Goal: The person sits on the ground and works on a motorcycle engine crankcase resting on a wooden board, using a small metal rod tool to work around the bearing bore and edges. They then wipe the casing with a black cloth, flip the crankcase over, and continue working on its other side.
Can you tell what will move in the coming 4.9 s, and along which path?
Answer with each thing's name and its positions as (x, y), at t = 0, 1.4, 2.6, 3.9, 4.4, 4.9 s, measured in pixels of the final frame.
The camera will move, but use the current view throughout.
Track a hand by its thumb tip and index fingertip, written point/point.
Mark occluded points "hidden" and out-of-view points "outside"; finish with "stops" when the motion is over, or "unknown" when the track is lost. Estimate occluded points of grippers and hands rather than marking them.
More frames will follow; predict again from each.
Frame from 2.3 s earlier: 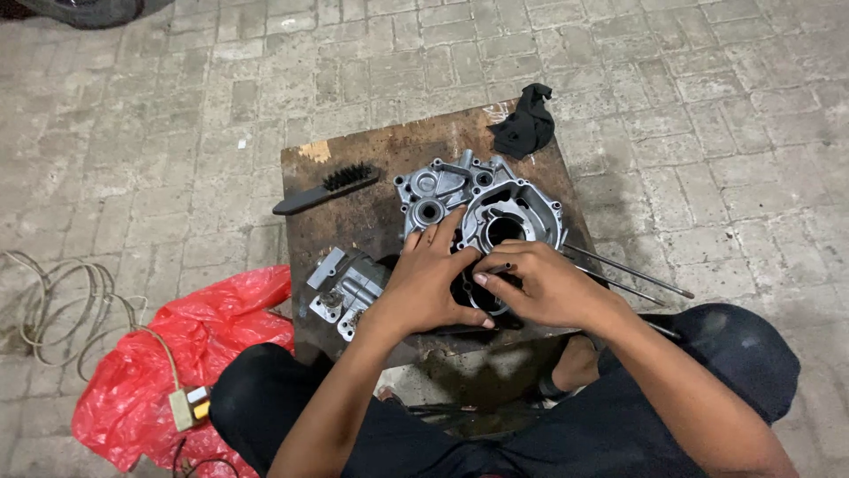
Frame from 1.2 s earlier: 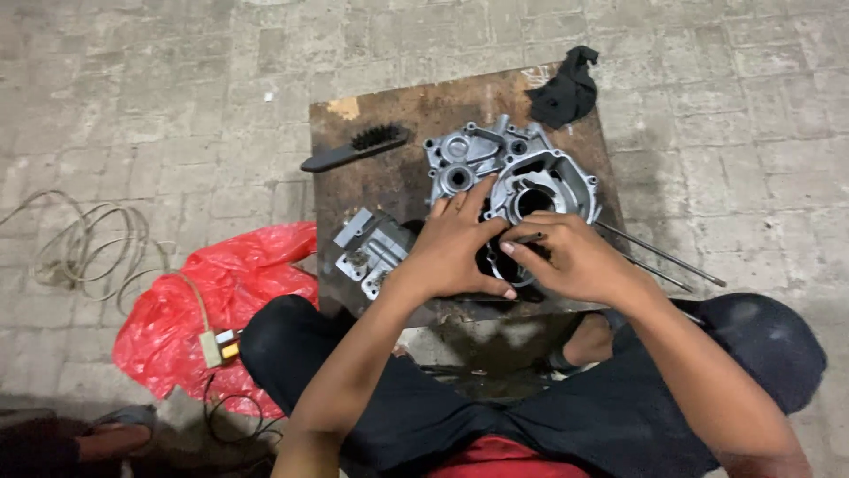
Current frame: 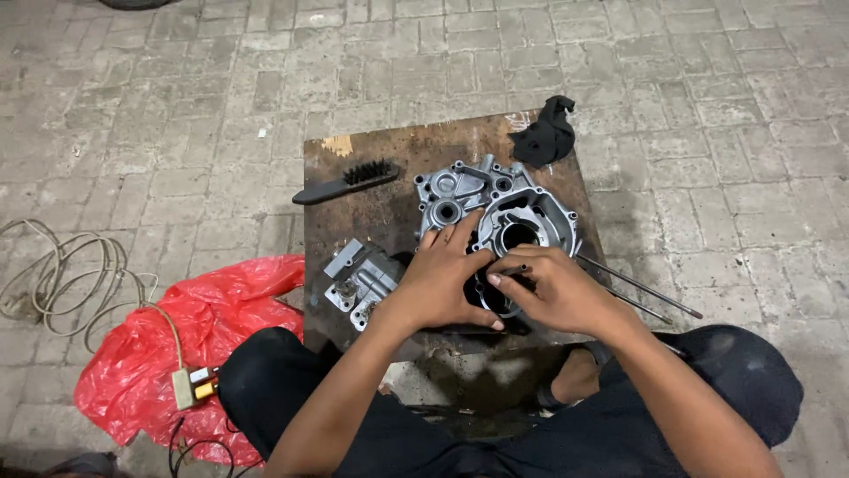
small dark rod-handled tool: (512, 272) (529, 278) (517, 300) (517, 291) stops
left hand: (493, 327)/(485, 265) (495, 340)/(499, 252) (494, 344)/(498, 257) stops
right hand: (501, 279)/(496, 283) (519, 279)/(511, 280) (504, 299)/(504, 305) (503, 292)/(504, 298) (497, 291)/(503, 295) (494, 295)/(504, 297)

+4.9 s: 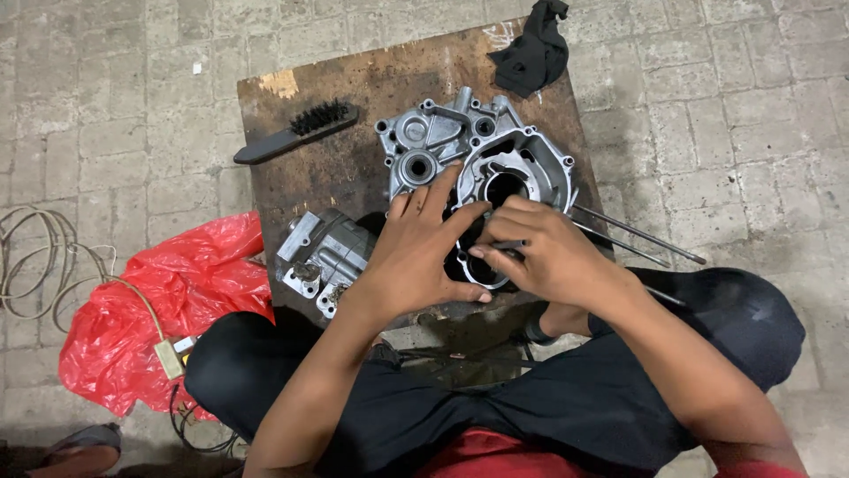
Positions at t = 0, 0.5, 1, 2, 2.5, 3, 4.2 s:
small dark rod-handled tool: (501, 246) (505, 246) (572, 201) (530, 233) (521, 215) (525, 225) (519, 148)
left hand: (483, 299)/(483, 204) (482, 298)/(482, 206) (479, 296)/(482, 183) (481, 299)/(484, 186) (479, 299)/(482, 180) (480, 303)/(473, 171) (481, 300)/(479, 171)
right hand: (477, 250)/(489, 251) (484, 249)/(493, 253) (545, 210)/(551, 210) (514, 244)/(519, 241) (503, 224)/(503, 217) (501, 228)/(503, 231) (493, 138)/(514, 171)

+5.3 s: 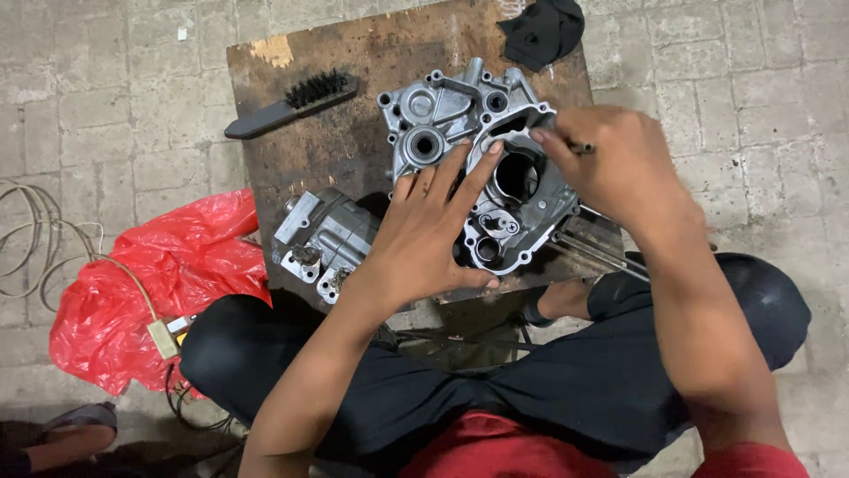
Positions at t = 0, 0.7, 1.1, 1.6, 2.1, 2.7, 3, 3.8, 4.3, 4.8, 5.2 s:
small dark rod-handled tool: (564, 143) (567, 174) (550, 196) (530, 226) (543, 217) (541, 228) (541, 233) (520, 237) (536, 235) (563, 241) (548, 244)
right hand: (544, 134)/(558, 141) (527, 167)/(560, 197) (515, 187)/(554, 215) (500, 235)/(531, 233) (513, 222)/(544, 222) (515, 230)/(535, 226) (507, 237)/(533, 241) (483, 250)/(511, 247) (505, 236)/(516, 235) (517, 236)/(543, 241) (500, 244)/(521, 248)

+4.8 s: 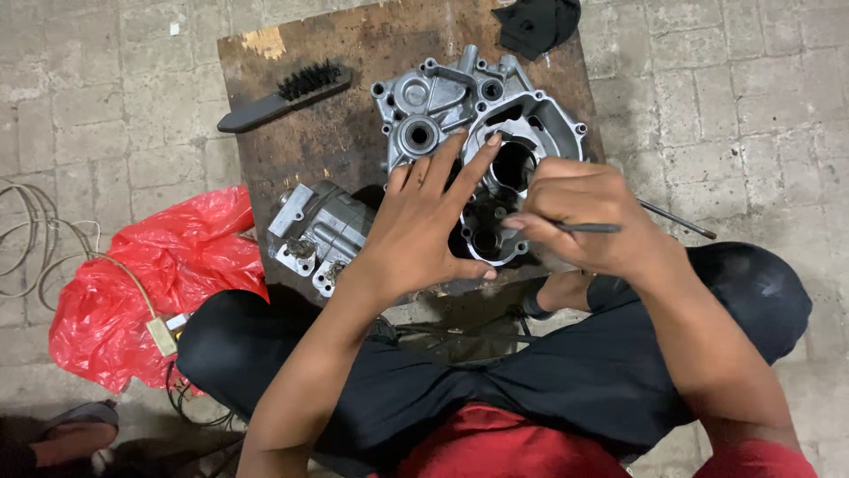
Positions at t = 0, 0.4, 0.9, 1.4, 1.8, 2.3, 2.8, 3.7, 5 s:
small dark rod-handled tool: (557, 227) (542, 230) (512, 226) (555, 208) (516, 237) (513, 251) (521, 250) (507, 259) (528, 242)
right hand: (511, 223)/(537, 227) (494, 232)/(515, 235) (475, 220)/(502, 226) (518, 224)/(529, 218) (505, 243)/(507, 230) (494, 248)/(496, 240) (496, 249)/(504, 238) (487, 245)/(495, 245) (505, 249)/(507, 238)

